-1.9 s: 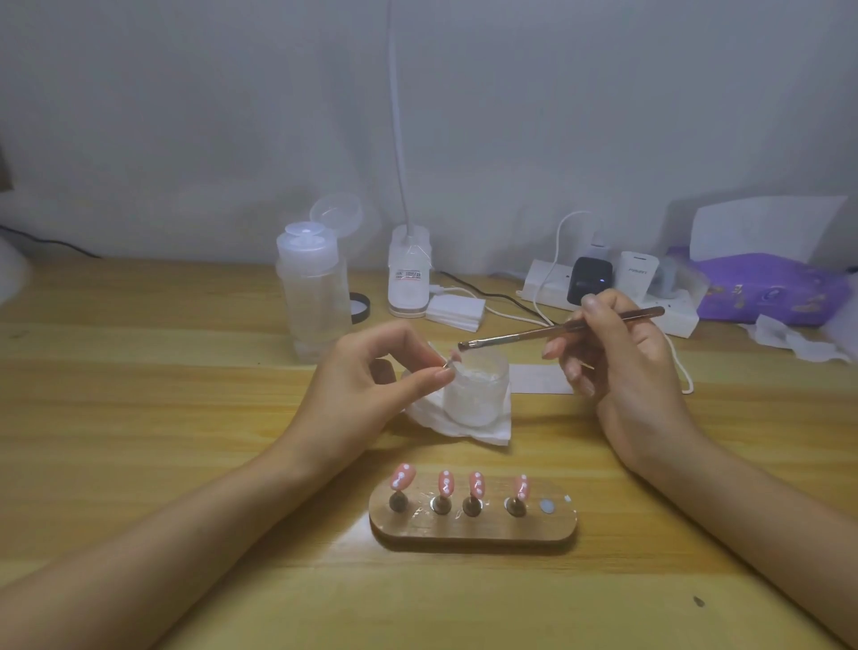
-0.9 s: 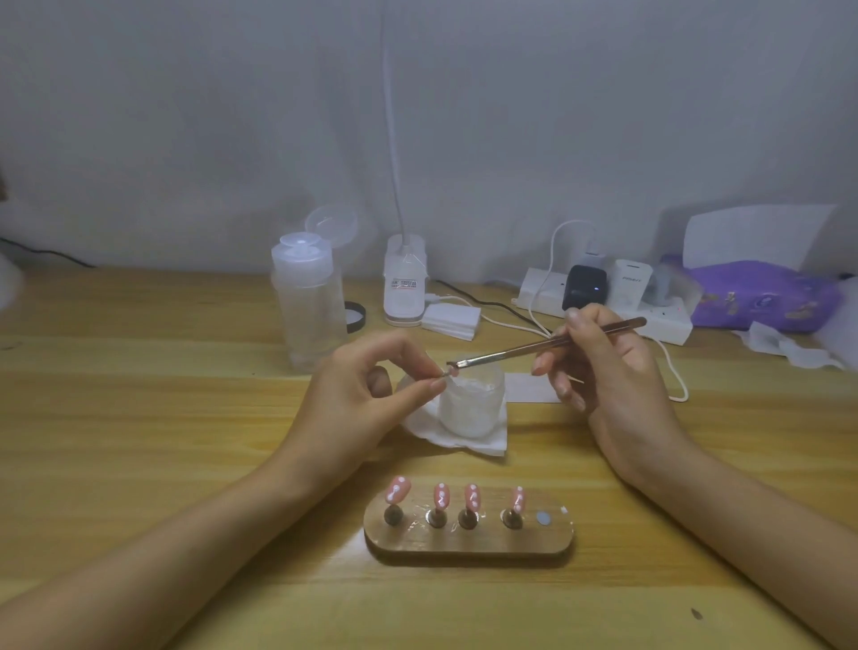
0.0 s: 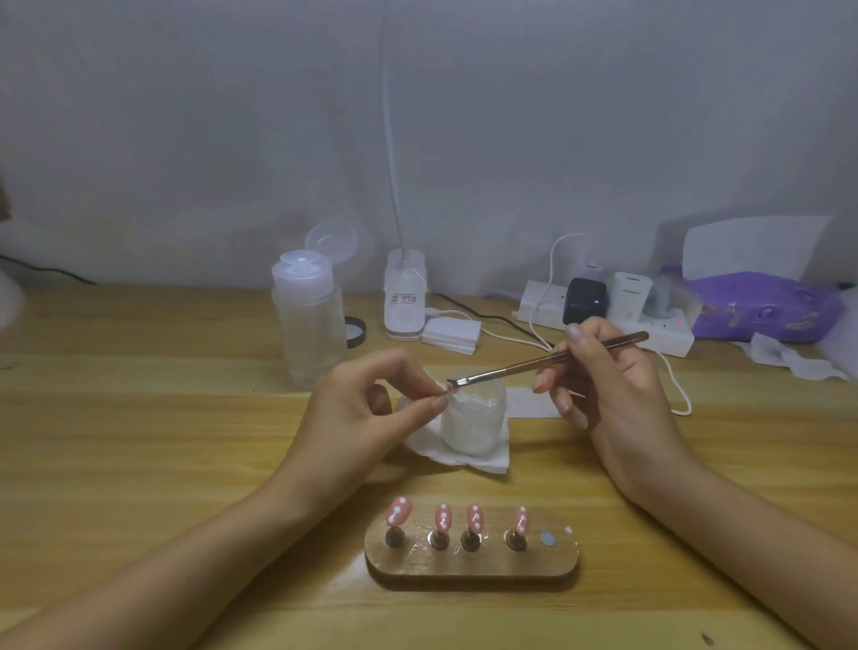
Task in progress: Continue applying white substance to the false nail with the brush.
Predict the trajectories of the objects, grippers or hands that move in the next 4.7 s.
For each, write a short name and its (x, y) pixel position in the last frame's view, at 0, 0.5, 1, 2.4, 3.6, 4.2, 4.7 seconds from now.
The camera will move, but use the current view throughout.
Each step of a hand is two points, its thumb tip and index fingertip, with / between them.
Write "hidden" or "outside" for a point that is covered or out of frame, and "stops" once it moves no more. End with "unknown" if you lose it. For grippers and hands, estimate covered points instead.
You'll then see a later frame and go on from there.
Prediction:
brown-handled nail brush: (548, 360) (555, 355) (580, 354) (501, 341) (710, 358) (602, 361) (639, 333)
pink false nail on metal peg: (450, 390) (451, 389) (451, 388) (457, 394) (556, 524) stops
left hand: (445, 404)/(437, 406) (453, 405)/(442, 406) (453, 406)/(442, 404) (446, 409)/(412, 400) (450, 406)/(422, 316) (476, 445)/(477, 321) (475, 451)/(476, 347)
right hand: (575, 322)/(567, 353) (580, 320)/(573, 351) (597, 312)/(598, 348) (449, 398)/(478, 360) (673, 343)/(617, 350) (618, 323)/(603, 358) (661, 306)/(648, 332)

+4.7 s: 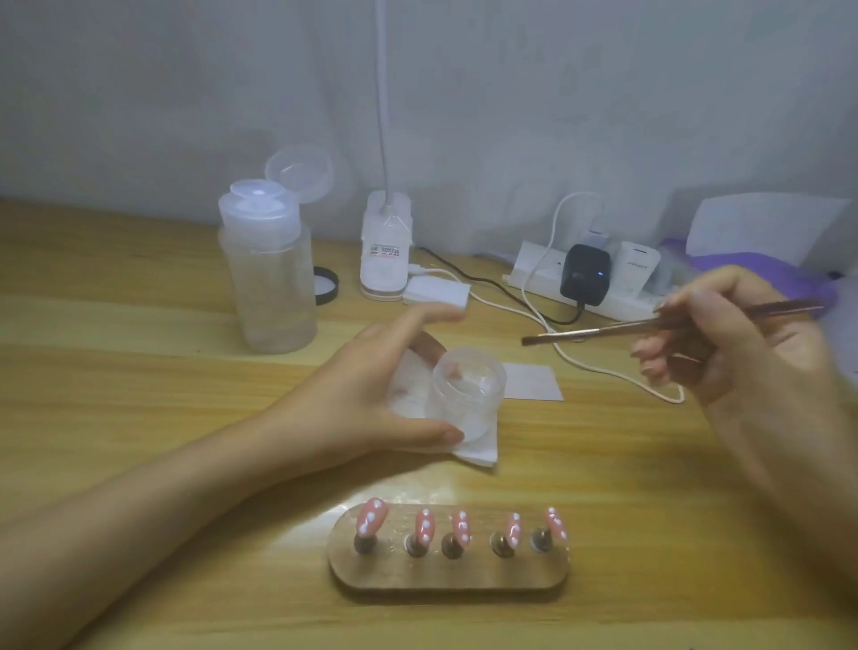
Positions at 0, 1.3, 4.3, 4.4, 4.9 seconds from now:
brown-handled nail brush: (670, 323) hidden (516, 456) stops
small translucent jar: (465, 394) (464, 394) (445, 396) stops
left hand: (460, 437)/(469, 318) (460, 435)/(459, 368) outside outside outside

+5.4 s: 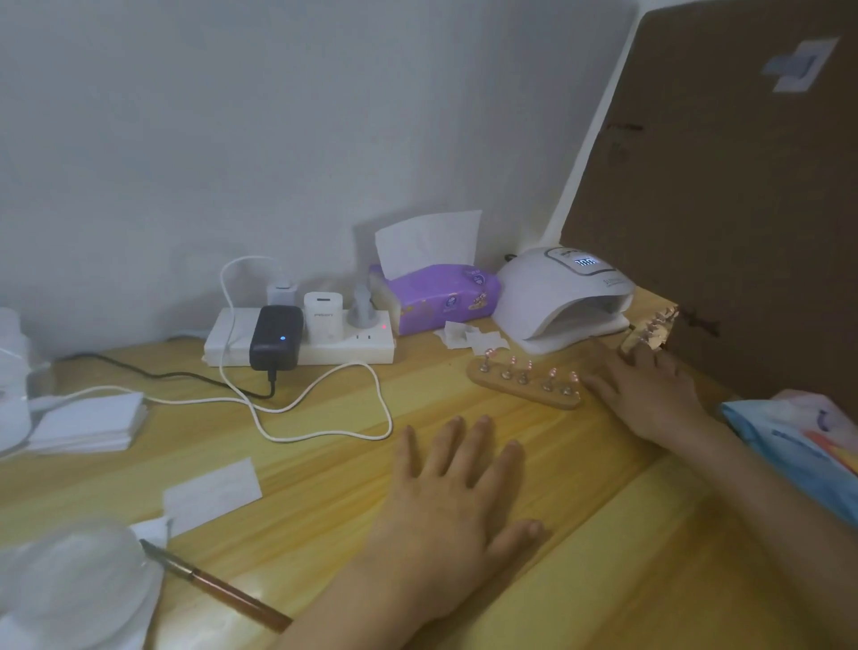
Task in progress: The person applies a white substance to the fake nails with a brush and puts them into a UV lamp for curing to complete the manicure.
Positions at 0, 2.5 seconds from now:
oval wooden nail display stand: (648, 338) (664, 308)
left hand: (540, 526)/(523, 434) (529, 515)/(519, 463)
right hand: (584, 373)/(596, 339) (560, 269)/(577, 209)

